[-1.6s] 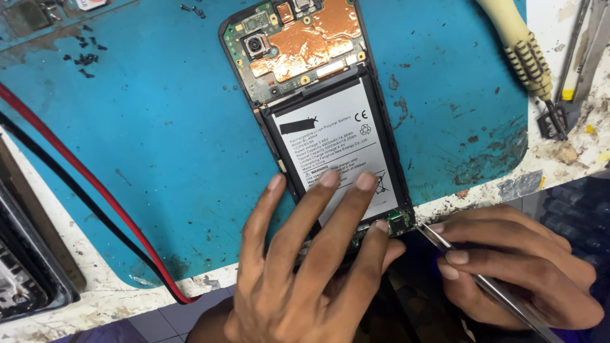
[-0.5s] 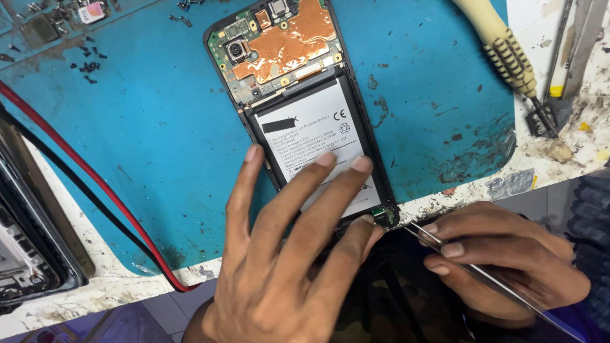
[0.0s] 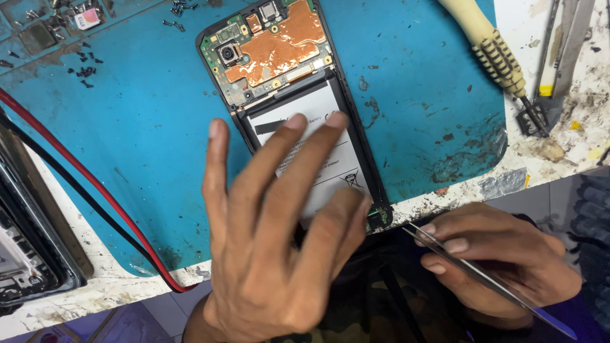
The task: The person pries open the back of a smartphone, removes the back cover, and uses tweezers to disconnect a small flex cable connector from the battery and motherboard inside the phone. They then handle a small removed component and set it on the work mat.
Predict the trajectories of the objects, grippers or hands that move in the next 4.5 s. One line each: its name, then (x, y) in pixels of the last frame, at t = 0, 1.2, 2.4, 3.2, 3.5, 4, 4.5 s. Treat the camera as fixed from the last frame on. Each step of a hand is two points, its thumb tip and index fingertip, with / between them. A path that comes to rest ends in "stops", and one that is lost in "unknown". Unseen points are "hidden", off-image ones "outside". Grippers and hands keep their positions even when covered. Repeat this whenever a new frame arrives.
metal tweezers: (486, 280) (508, 261) (507, 209) (518, 205) (545, 214) (461, 93) (456, 90)
small green circuit board: (370, 222) (370, 222) (370, 222) (380, 240) (354, 256) (300, 291) (317, 285)
left hand: (366, 200)/(342, 195) (366, 223)/(376, 208) (369, 224)/(375, 209) (378, 272)/(372, 222) (361, 298)/(356, 255) (288, 289)/(276, 270) (307, 285)/(291, 275)
right hand: (423, 255)/(455, 238) (464, 237)/(494, 228) (447, 219)/(471, 196) (464, 226)/(477, 203) (499, 210)/(534, 188) (498, 163)/(511, 122) (496, 130)/(521, 98)

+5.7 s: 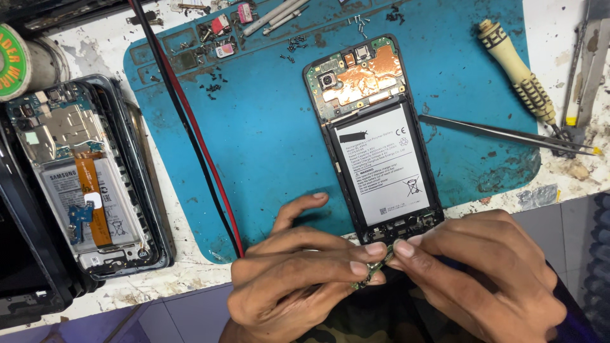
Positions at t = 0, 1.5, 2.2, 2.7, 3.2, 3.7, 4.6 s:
small green circuit board: (376, 268) (380, 270) (377, 280) (375, 287) (382, 286) (380, 279) (383, 270)
left hand: (375, 281)/(360, 259) (376, 282)/(355, 266) (362, 284)/(348, 272) (367, 295)/(348, 272) (367, 289)/(348, 277) (376, 288)/(356, 266) (386, 278)/(359, 252)
right hand: (395, 264)/(406, 246) (386, 259)/(417, 252) (386, 281)/(417, 269) (389, 287)/(419, 276) (395, 291)/(414, 283) (390, 280)/(424, 273) (400, 269)/(427, 258)

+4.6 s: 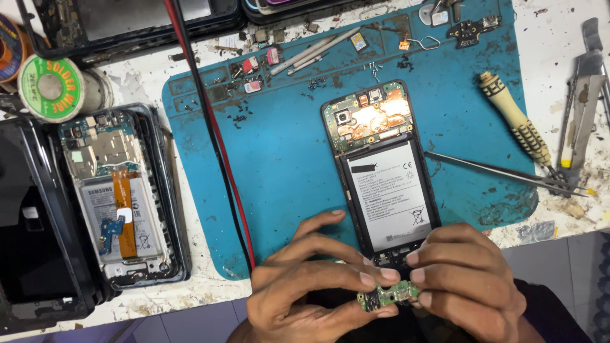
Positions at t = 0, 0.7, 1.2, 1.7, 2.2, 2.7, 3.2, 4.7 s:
small green circuit board: (388, 296) (384, 295) (385, 297) (387, 298) (391, 296) (366, 260) (338, 254) (285, 215)
small black C-shaped gasket: hidden hidden hidden hidden hidden hidden (459, 184) (245, 187)
left hand: (390, 305)/(366, 278) (388, 301)/(362, 277) (384, 302)/(362, 283) (385, 304)/(365, 285) (386, 300)/(362, 284) (370, 270)/(342, 249) (340, 260)/(320, 239) (270, 232)/(259, 213)
right hand: (404, 296)/(430, 287) (404, 290)/(420, 286) (401, 290)/(414, 293) (401, 289)/(415, 294) (403, 293)/(414, 292) (419, 237)/(437, 231) (473, 195)/(480, 185) (580, 173)/(597, 177)

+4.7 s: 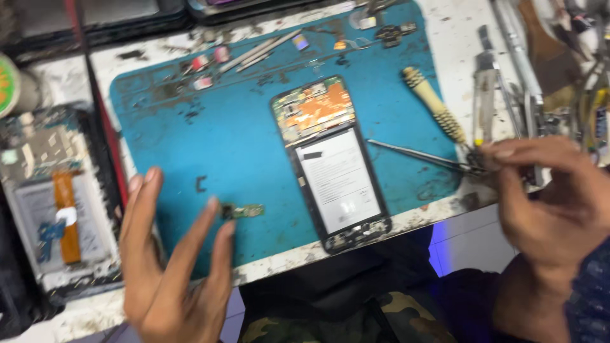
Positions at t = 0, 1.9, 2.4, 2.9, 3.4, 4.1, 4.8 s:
small green circuit board: (242, 212) (254, 213) (258, 215) (258, 210) (289, 218) (376, 230) (376, 241)
left hand: (227, 230)/(215, 210) (254, 226)/(239, 207) (258, 227)/(243, 214) (260, 225)/(240, 215) (285, 232)/(270, 211) (352, 239)/(350, 208) (355, 258)/(354, 236)

